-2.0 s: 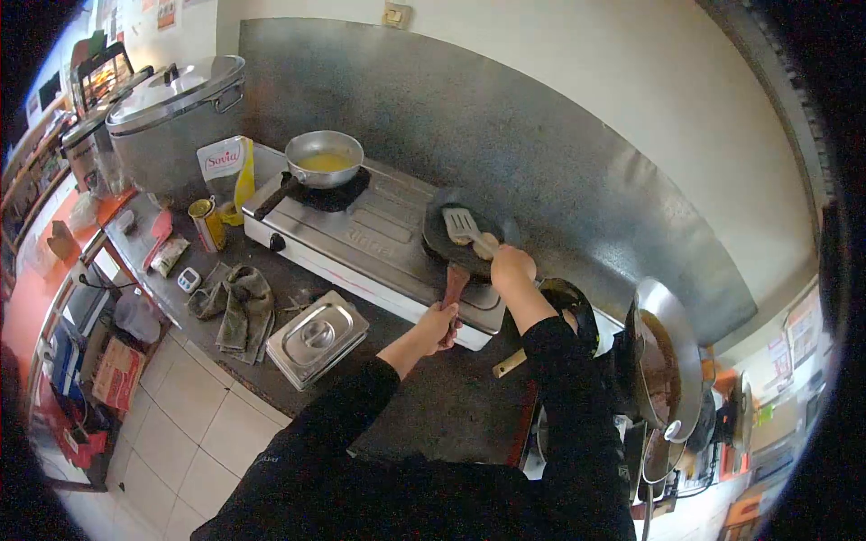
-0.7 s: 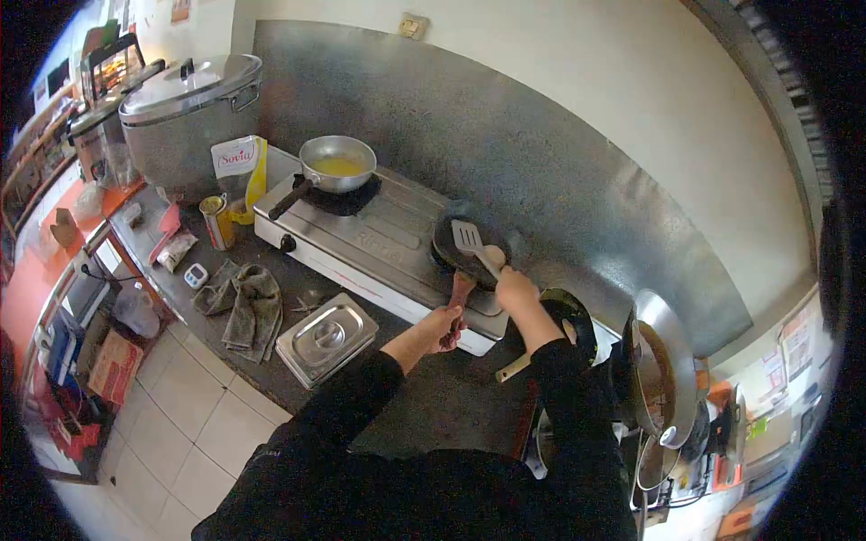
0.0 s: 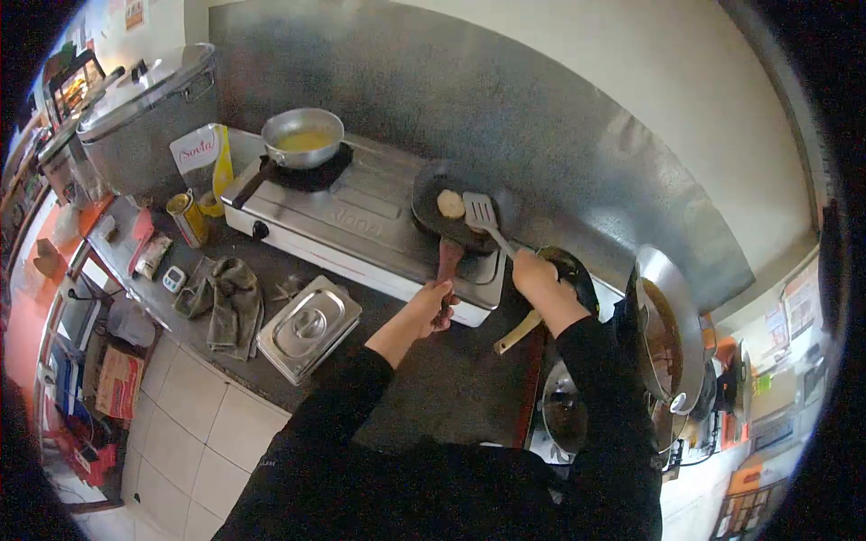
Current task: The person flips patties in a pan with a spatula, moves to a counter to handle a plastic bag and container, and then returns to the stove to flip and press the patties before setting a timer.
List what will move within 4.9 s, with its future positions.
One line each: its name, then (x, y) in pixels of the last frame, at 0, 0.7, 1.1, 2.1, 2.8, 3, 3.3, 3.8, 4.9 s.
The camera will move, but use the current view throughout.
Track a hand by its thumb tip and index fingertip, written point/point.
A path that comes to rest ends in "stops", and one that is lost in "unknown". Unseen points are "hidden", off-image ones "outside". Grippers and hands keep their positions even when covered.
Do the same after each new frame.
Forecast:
grey slotted spatula: (495, 234) (478, 215) (467, 218) (547, 254) (514, 238) (516, 247) (521, 235) (504, 228) (510, 205)
black square frying pan with brown handle: (457, 214) (459, 209) (458, 209) (487, 230) (468, 217) (466, 212) (460, 214) (456, 218) (450, 219)
left hand: (449, 282)/(450, 291) (450, 281)/(450, 290) (443, 278)/(444, 287) (446, 278)/(445, 291) (440, 299)/(439, 300) (435, 306)/(435, 307) (437, 309)/(438, 307) (438, 310)/(436, 306) (445, 305)/(442, 292)
right hand: (522, 265)/(521, 266) (509, 243)/(510, 237) (489, 248)/(490, 247) (548, 299)/(555, 297) (537, 270)/(543, 264) (545, 269)/(546, 269) (549, 247)/(553, 243) (542, 233)/(551, 238) (540, 216)/(548, 209)

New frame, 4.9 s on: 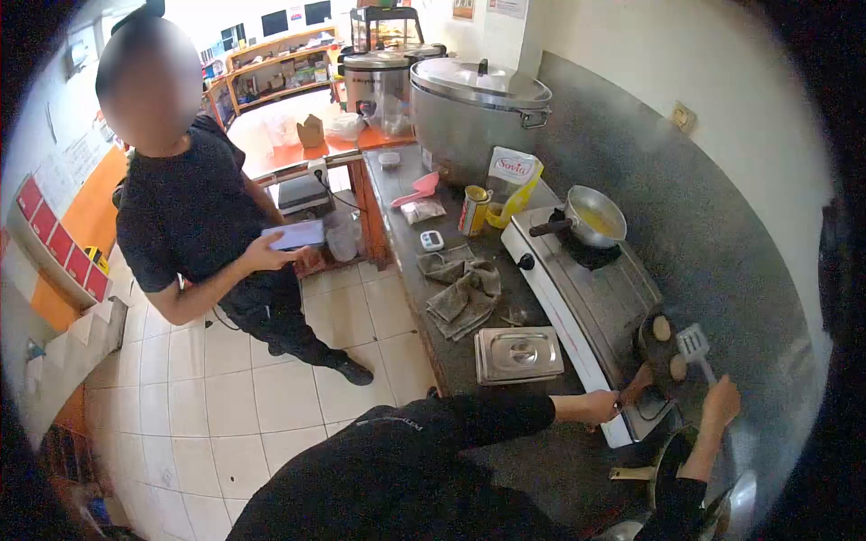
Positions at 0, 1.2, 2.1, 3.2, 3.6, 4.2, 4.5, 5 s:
grey slotted spatula: (705, 365) (700, 370) (696, 379) (694, 386) (698, 393) (705, 387) (700, 371) (686, 363)
left hand: (616, 411)/(619, 401) (615, 413)/(613, 407) (616, 416)/(613, 407) (617, 416)/(618, 408) (607, 430)/(620, 419) (631, 410)/(627, 409) stops
right hand: (716, 386)/(724, 384) (711, 397)/(724, 391) (707, 404)/(723, 393) (704, 413)/(722, 401) (708, 417)/(725, 407) (715, 407)/(715, 409) (716, 384)/(716, 386) (698, 389)/(702, 394)

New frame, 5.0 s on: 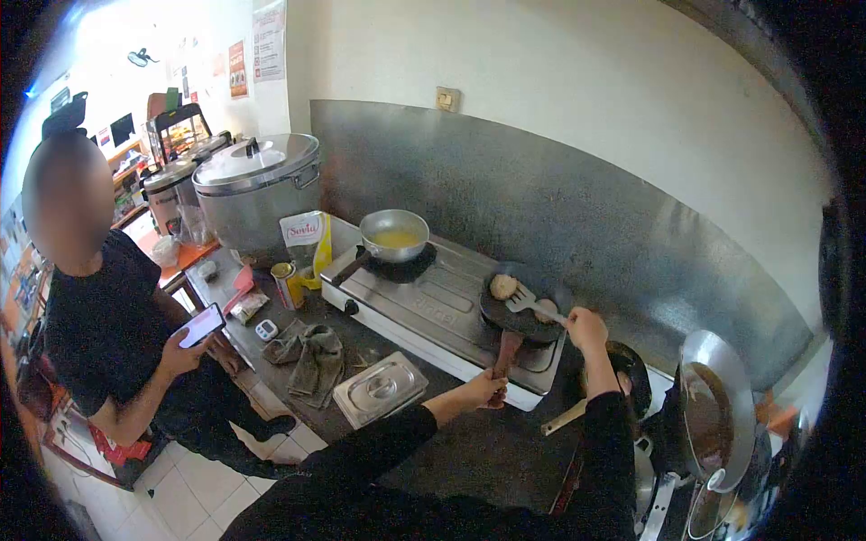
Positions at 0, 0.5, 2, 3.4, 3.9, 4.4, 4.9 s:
grey slotted spatula: (539, 308) (548, 309) (581, 307) (590, 312) (576, 323) (562, 305) (552, 306)
round patty: (545, 311) (545, 311) (545, 311) (523, 324) (512, 318) (505, 313) (510, 318)
right hand: (566, 321)/(574, 321) (574, 328)/(584, 325) (599, 318)/(602, 318) (616, 324)/(627, 317) (611, 333)/(619, 330) (603, 318)/(612, 312) (585, 322)/(594, 313)

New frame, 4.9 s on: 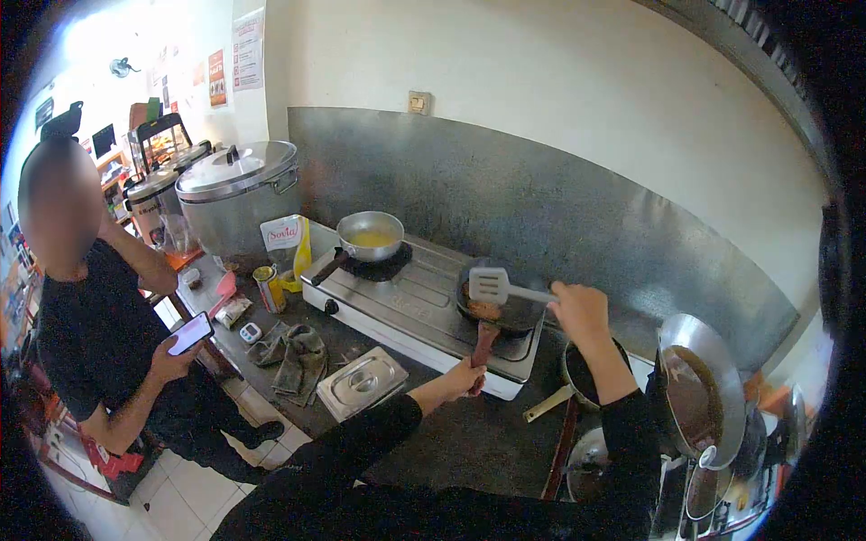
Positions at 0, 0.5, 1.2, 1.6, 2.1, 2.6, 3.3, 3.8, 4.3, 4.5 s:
grey slotted spatula: (521, 292) (552, 295) (547, 300) (559, 278) (545, 291) (528, 309) (529, 294) (518, 306) (519, 313) (522, 318)
round patty: (483, 308) (519, 309) (511, 302) stops
left hand: (486, 368)/(482, 372) (487, 366)/(483, 371) (473, 366)/(476, 375) (442, 362)/(459, 384) (463, 370)/(473, 384) (472, 376)/(476, 379) (480, 369)/(481, 371) stops
right hand: (554, 306)/(563, 296) (577, 311)/(586, 308) (567, 315)/(575, 310) (579, 305)/(590, 300) (563, 307)/(575, 304) (548, 318)/(558, 318) (550, 315)/(553, 318) (541, 324)/(543, 326) (542, 330)/(545, 332) (546, 338)/(549, 338)

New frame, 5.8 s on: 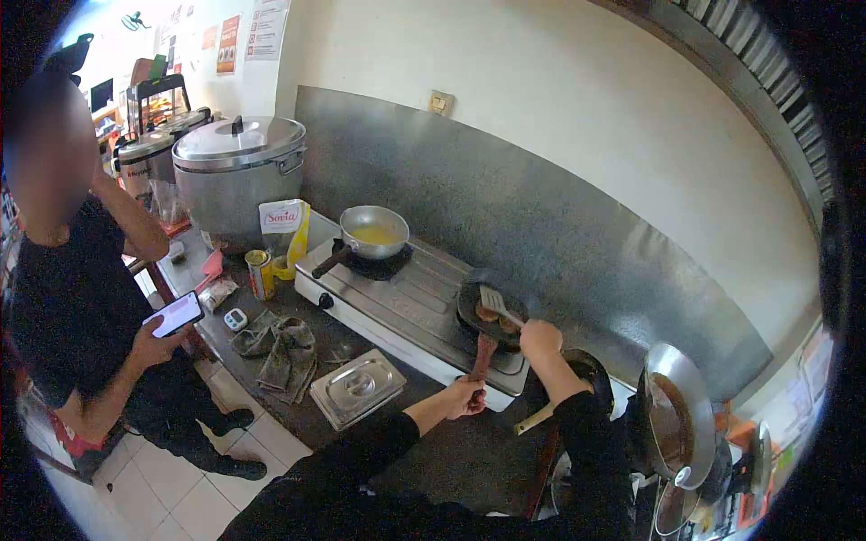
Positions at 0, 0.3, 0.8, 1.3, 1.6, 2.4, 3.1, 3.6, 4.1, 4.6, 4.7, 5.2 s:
grey slotted spatula: (509, 315) (506, 323) (505, 322) (526, 332) (555, 349) (564, 428) (555, 430) stops
white digital timer with blue buttons: (500, 520) (500, 520) (500, 520) (500, 520) (500, 520) (503, 512) (484, 485) stops
left hand: (483, 381)/(481, 383) (484, 380)/(481, 382) (484, 373)/(483, 378) (484, 371)/(485, 380) (461, 383)/(476, 400) (492, 516)/(513, 504) (456, 500)/(474, 488) stops
right hand: (529, 333)/(531, 334) (526, 344)/(527, 344) (526, 349)/(528, 345) (548, 355)/(547, 355) (556, 383)/(554, 381) (550, 439)/(542, 440) (476, 510)/(482, 498) (476, 509)/(484, 494) (477, 508)/(485, 498) stops

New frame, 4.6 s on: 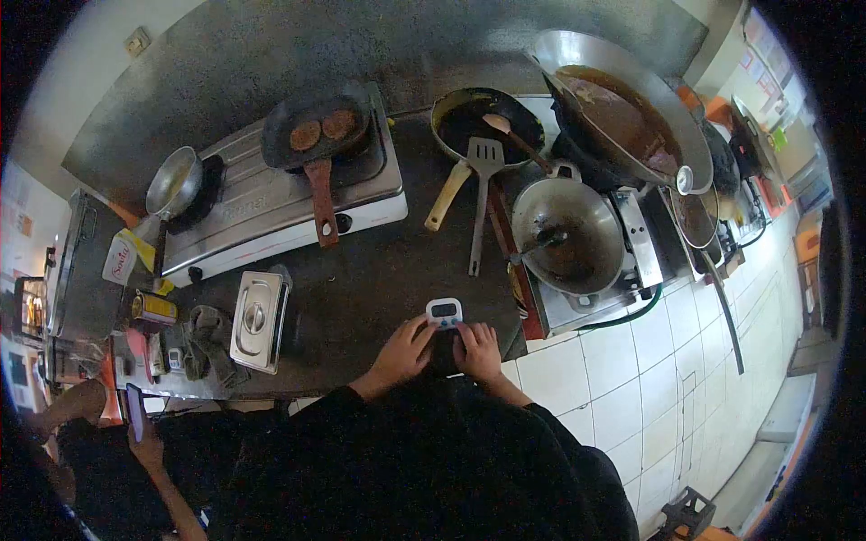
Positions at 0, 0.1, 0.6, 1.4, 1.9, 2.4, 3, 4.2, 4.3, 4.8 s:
left hand: (428, 351)/(435, 325) (429, 352)/(433, 325) (429, 352)/(433, 323) (427, 352)/(429, 326) (426, 352)/(429, 326) (422, 352)/(424, 325) (333, 266)/(329, 258) (331, 236)/(336, 239) stops
right hand: (460, 342)/(461, 325) (460, 340)/(460, 325) (462, 341)/(463, 325) (460, 340)/(459, 322) (456, 341)/(462, 320) (464, 270)/(475, 245) (468, 240)/(479, 229) (439, 282)/(447, 266) stops

